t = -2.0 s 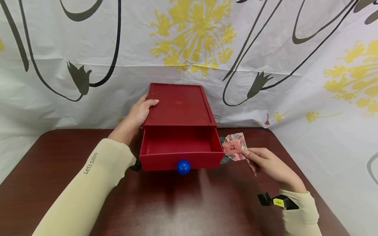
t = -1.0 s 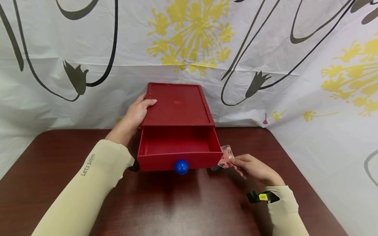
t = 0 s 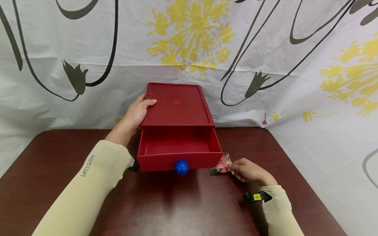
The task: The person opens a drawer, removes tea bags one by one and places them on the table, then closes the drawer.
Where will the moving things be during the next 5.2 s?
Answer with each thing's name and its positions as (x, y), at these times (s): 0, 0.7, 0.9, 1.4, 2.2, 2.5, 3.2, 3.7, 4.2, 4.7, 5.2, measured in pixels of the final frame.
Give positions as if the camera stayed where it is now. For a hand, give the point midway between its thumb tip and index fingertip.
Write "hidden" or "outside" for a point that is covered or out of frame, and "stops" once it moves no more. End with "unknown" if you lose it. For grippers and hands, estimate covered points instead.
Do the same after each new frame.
right hand: (234, 172) (235, 173) (236, 173) (235, 172) (235, 172) (234, 172) (222, 172) (210, 175) (198, 174) (190, 174) (181, 178)

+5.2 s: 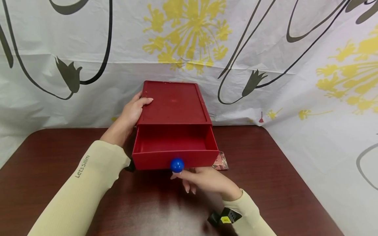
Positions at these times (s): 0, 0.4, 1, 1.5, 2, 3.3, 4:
red drawer with blue knob: (176, 154) (176, 154) (176, 154) (176, 154) (176, 152) (174, 139) (174, 131)
right hand: (178, 177) (174, 182) (173, 178) (177, 166) (180, 165) (177, 150) (177, 141)

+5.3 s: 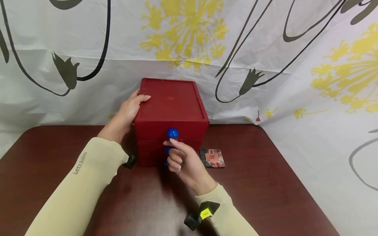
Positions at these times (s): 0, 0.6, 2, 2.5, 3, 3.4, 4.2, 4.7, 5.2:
red drawer with blue knob: (169, 146) (169, 146) (169, 145) (169, 147) (169, 148) (169, 149) (168, 153) (169, 154) (169, 157)
right hand: (173, 143) (180, 152) (169, 150) (169, 151) (169, 153) (169, 155) (169, 162) (169, 165) (169, 166)

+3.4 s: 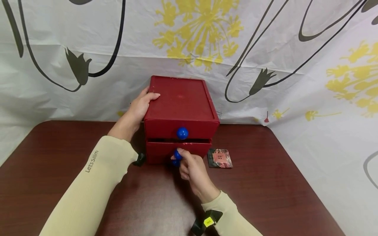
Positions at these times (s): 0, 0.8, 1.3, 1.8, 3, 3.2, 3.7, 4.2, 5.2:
red drawer with blue knob: (179, 148) (178, 153) (178, 154) (179, 156) (178, 161) (178, 163) stops
right hand: (178, 155) (178, 162) (178, 164) (178, 166) (177, 172) (177, 175) (178, 179) (197, 177) (190, 157)

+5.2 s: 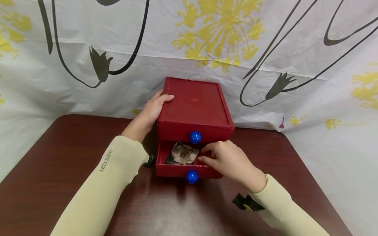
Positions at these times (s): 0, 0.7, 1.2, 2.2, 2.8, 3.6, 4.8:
red drawer with blue knob: (191, 166) (192, 172) (194, 174) (193, 177) stops
beige and black tea bag packet: (182, 155) (182, 155) (182, 155) (187, 162) (187, 163) (189, 164) (191, 168)
right hand: (204, 159) (203, 170) (203, 168) (198, 165) (194, 161) (194, 165) (200, 167)

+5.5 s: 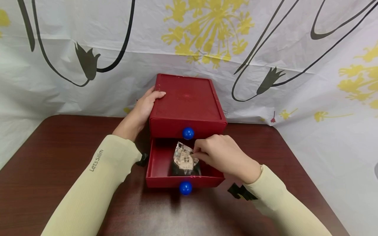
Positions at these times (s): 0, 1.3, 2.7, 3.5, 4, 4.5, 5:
beige and black tea bag packet: (186, 160) (236, 155) (236, 160) (237, 163) stops
right hand: (197, 158) (247, 151) (247, 157) (248, 160) (248, 160) (247, 160) (240, 170)

